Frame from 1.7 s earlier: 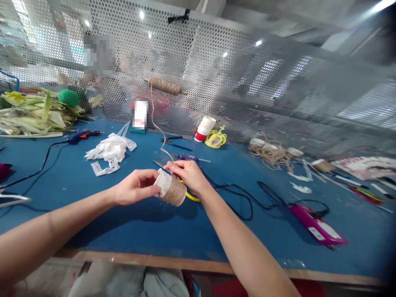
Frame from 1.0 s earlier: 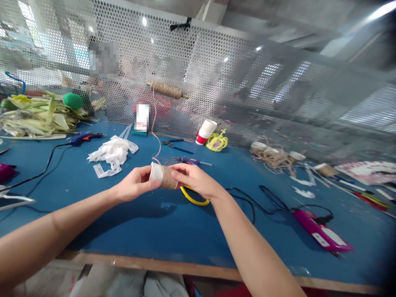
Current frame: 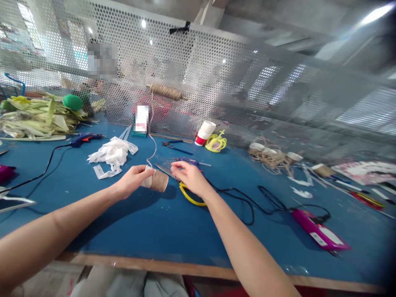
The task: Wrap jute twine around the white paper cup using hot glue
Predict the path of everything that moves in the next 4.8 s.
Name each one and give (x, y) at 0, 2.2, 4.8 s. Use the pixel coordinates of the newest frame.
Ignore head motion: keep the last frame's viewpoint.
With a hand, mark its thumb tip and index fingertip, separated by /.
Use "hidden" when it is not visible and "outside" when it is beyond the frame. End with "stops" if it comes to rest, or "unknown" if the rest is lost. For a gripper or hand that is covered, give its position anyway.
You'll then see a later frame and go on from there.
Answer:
blue hot glue gun: (189, 162) (182, 178) (186, 179)
right hand: (172, 168)/(171, 166) (179, 186)/(185, 197) (182, 187)/(187, 197)

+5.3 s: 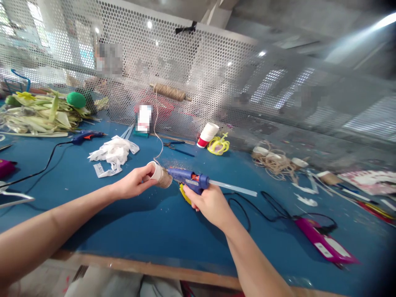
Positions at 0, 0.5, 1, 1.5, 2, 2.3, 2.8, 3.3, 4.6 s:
twine-wrapped white paper cup: (161, 176) (159, 176) (160, 175) (162, 177) (162, 177) (161, 175) (163, 175) (165, 182) (171, 190)
blue hot glue gun: (190, 179) (187, 182) (190, 180) (192, 178) (195, 179) (204, 169) (192, 159) (193, 164) (193, 164)
jute twine strand: (156, 134) (156, 134) (156, 134) (156, 134) (156, 134) (156, 134) (156, 134) (155, 133) (168, 136)
left hand: (158, 181)/(157, 180) (156, 176)/(153, 176) (156, 178)/(153, 179) (158, 182)/(154, 183) (157, 180)/(152, 182) (156, 177)/(153, 178) (157, 178)/(155, 179) (159, 184)/(156, 184) (164, 192)/(158, 189)
right hand: (185, 186)/(189, 199) (183, 190)/(187, 201) (185, 188)/(190, 201) (186, 186)/(194, 200) (187, 187)/(194, 200) (196, 176)/(195, 180) (190, 159)/(192, 167) (157, 158)/(154, 164) (169, 163)/(169, 169)

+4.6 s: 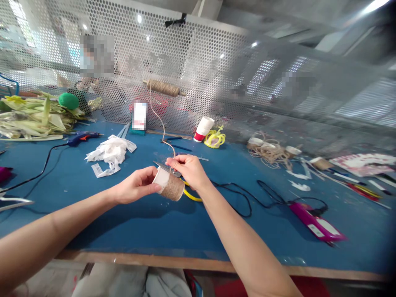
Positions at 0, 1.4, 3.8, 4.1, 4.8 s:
twine-wrapped white paper cup: (169, 185) (160, 171) (159, 173) stops
blue hot glue gun: (187, 156) (187, 156) (188, 158) (191, 149) (185, 170)
jute twine strand: (163, 132) (153, 129) stops
left hand: (163, 187)/(156, 184) (160, 181)/(161, 170) (153, 171)/(156, 177) (153, 172)/(159, 175) (154, 174)/(156, 178)
right hand: (166, 159)/(166, 165) (168, 166)/(165, 168) (187, 160)/(191, 163) (188, 156)/(190, 155) (178, 177)/(183, 186)

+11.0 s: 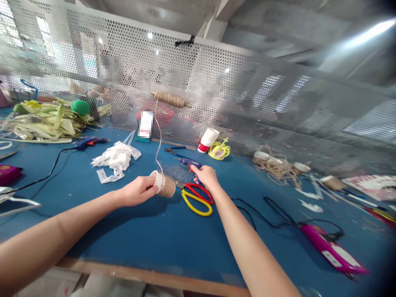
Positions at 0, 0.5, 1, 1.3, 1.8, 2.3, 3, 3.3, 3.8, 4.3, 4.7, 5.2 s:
twine-wrapped white paper cup: (163, 185) (167, 189) (169, 192) (170, 193) (171, 192) (170, 191) (172, 193) (169, 185) (162, 190) (168, 199) (170, 205) (170, 210)
left hand: (160, 187)/(156, 193) (161, 191)/(159, 198) (162, 191)/(161, 199) (162, 192)/(161, 201) (163, 195)/(162, 201) (163, 193)/(163, 199) (163, 197)/(165, 202) (164, 192)/(166, 195) (160, 192)/(165, 188) (167, 201)/(167, 205) (170, 204)/(167, 209) (168, 195)/(165, 206)
right hand: (191, 165)/(193, 174) (164, 171)/(162, 173) (172, 172)/(172, 172) (171, 173)/(171, 174) (168, 176)/(169, 178) (173, 174)/(174, 175) (169, 175)/(170, 178) (175, 181)/(170, 178) (164, 199)/(166, 183) (163, 151)/(161, 157) (160, 148)/(154, 148) (157, 180)/(149, 173)

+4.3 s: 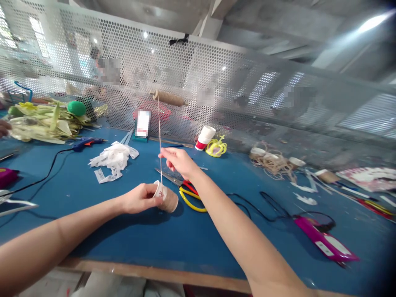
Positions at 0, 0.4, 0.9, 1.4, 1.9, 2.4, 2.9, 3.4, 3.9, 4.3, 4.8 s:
twine-wrapped white paper cup: (166, 197) (168, 203) (167, 208) (161, 188) (156, 185) (156, 185) (155, 184) (155, 184) (154, 184) (153, 184) (156, 185)
blue hot glue gun: (191, 168) (191, 168) (191, 168) (188, 168) (195, 169) (182, 181) (180, 185) (180, 186) (179, 188) (179, 189) (182, 185)
jute twine strand: (160, 142) (156, 139) (152, 141) stops
left hand: (165, 199)/(165, 204) (168, 202)/(165, 207) (165, 193)/(163, 204) (159, 177)/(156, 190) (155, 175)/(155, 186) (155, 173)/(154, 185) (154, 171)/(153, 183) (155, 171)/(155, 183) (155, 171)/(155, 182) (155, 172)/(155, 182) (155, 176)/(154, 186)
right hand: (160, 150)/(158, 156) (157, 148)/(151, 147) (155, 179)/(147, 172) (191, 175)/(191, 173) (188, 177)/(188, 179) (178, 189)/(184, 198) (179, 192)/(180, 200) (179, 192)/(179, 195) (179, 193)/(180, 198) (179, 195)/(180, 199) (181, 191)/(184, 200)

